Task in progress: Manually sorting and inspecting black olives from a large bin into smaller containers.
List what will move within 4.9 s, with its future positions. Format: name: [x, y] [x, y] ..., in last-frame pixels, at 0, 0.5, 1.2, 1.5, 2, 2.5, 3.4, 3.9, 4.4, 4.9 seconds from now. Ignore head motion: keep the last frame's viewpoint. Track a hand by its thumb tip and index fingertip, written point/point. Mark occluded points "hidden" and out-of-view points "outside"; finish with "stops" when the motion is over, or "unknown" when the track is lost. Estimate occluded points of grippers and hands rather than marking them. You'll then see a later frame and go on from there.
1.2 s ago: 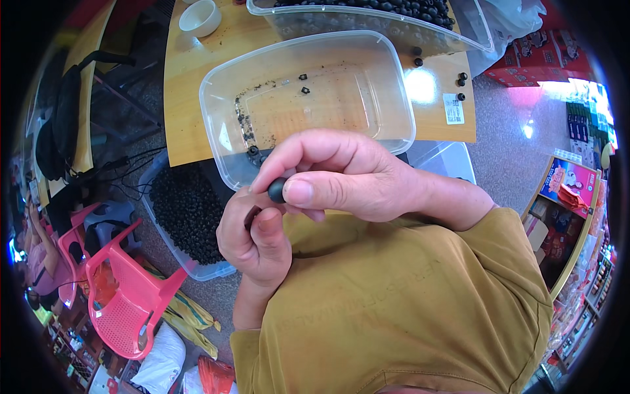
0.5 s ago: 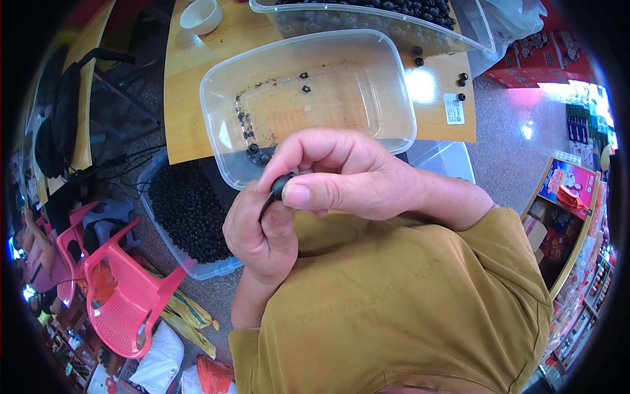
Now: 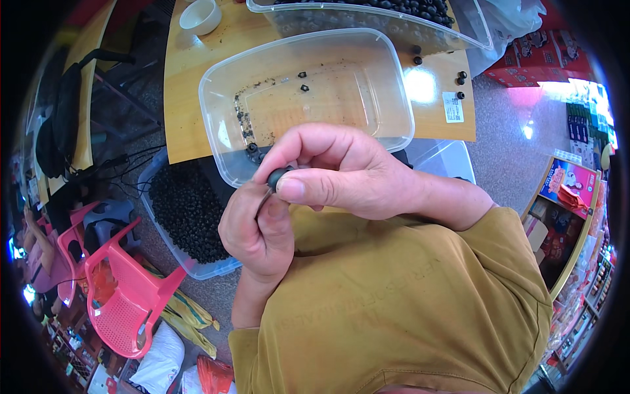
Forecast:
black olive: [278, 180] [280, 182] [285, 185] [289, 171] [301, 136] [321, 131] [329, 153] [322, 157] [316, 156] [335, 97]
small metal knife: [264, 202] [268, 201] [241, 183] [236, 178] [248, 163] [288, 159] [330, 179] [311, 182] [298, 186] [248, 176]
left hand: [274, 196]/[274, 192] [278, 195]/[276, 188] [256, 198]/[268, 183] [259, 183]/[270, 186] [285, 160]/[279, 171] [342, 158]/[296, 148] [337, 165]/[306, 182] [347, 174]/[302, 183] [340, 172]/[296, 186] [262, 172]/[271, 197]
right hand: [289, 185]/[259, 180] [290, 188]/[261, 184] [291, 207]/[267, 179] [299, 193]/[271, 168] [324, 128]/[284, 131] [337, 112]/[306, 127] [337, 122]/[320, 149] [328, 126]/[312, 155] [322, 125]/[310, 152] [344, 79]/[319, 92]

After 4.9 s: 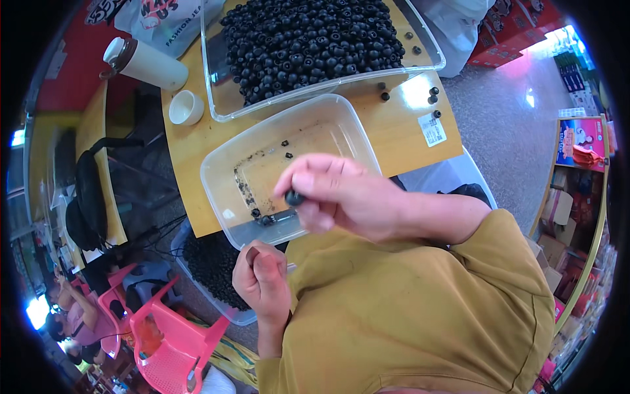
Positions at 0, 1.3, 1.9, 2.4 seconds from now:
small metal knife: [253, 256] [235, 271] [225, 264] [208, 259]
black olive: [266, 220] [266, 220] [259, 221] [262, 183]
left hand: [261, 254]/[275, 265] [240, 270]/[259, 277] [231, 264]/[249, 270] [215, 257]/[233, 266]
right hand: [295, 182]/[282, 194] [299, 204]/[296, 198] [270, 215]/[264, 210] [274, 180]/[268, 174]

